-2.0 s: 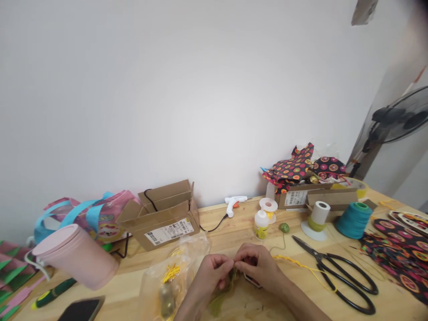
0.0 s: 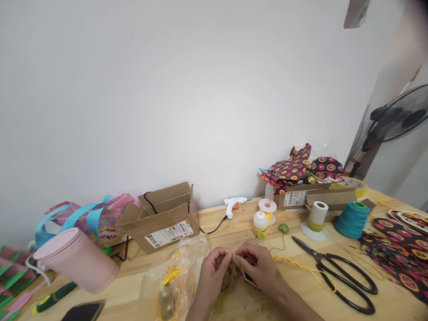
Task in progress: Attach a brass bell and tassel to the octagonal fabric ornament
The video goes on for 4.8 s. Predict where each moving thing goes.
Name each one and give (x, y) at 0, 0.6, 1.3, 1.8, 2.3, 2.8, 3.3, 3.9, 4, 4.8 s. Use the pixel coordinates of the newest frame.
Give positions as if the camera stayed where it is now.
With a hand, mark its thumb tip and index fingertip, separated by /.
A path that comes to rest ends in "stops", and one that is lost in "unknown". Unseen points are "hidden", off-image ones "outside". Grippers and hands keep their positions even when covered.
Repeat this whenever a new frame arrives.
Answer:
octagonal patterned fabric ornament: (249, 275) (248, 265) (249, 265) (249, 267) (249, 270) (251, 267) (248, 269) stops
olive green tassel: (220, 301) (220, 301) (221, 299) (221, 298) (220, 298) (219, 297) (212, 289) (213, 289) (213, 289) hidden
left hand: (231, 254)/(232, 260) (234, 255)/(234, 260) (235, 259)/(235, 263) (231, 257)/(232, 261) (235, 265)/(233, 259) (231, 264)/(233, 265) (226, 261)/(226, 261) (226, 261)/(226, 258) (226, 261)/(225, 257) (230, 265)/(231, 268)
right hand: (238, 257)/(236, 261) (237, 257)/(234, 263) (240, 258)/(238, 265) (243, 258)/(240, 263) (243, 257)/(240, 262) (243, 258)/(240, 263) (235, 268)/(234, 270) (236, 268)/(232, 270) (236, 267)/(232, 270) (240, 267)/(235, 270)

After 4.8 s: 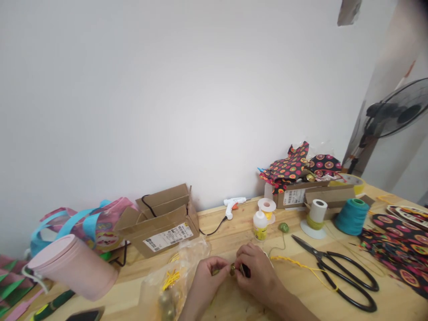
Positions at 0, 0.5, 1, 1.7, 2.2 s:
brass bell: (233, 270) (231, 270) (231, 273) (233, 273) (224, 279)
left hand: (231, 267)/(232, 269) (230, 260)/(232, 271) (231, 259)/(233, 274) (222, 276)/(223, 277) (226, 287)/(232, 275)
right hand: (241, 269)/(236, 271) (236, 270)/(234, 267) (235, 266)/(234, 273) (249, 277)/(243, 257) (255, 285)/(242, 263)

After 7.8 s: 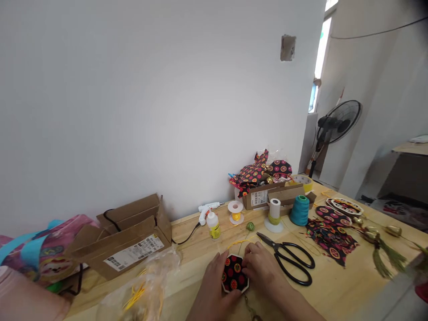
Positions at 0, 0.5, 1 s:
right hand: (246, 267)/(243, 269) (255, 256)/(257, 265) (263, 287)/(261, 293)

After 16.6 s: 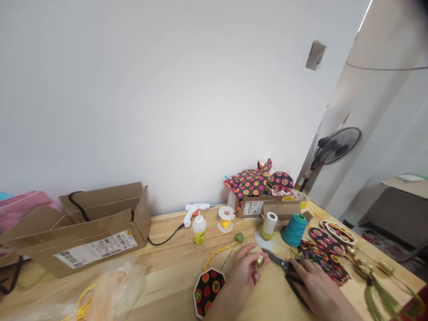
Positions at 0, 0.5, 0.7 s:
brass bell: (259, 260) (265, 269) (267, 273)
large black scissors: (290, 273) (307, 280) (307, 280)
left hand: (261, 254)/(256, 244) (263, 270)/(264, 282) (257, 275)/(260, 289)
right hand: (292, 277)/(284, 262) (261, 275)/(257, 261) (262, 280)/(259, 268)

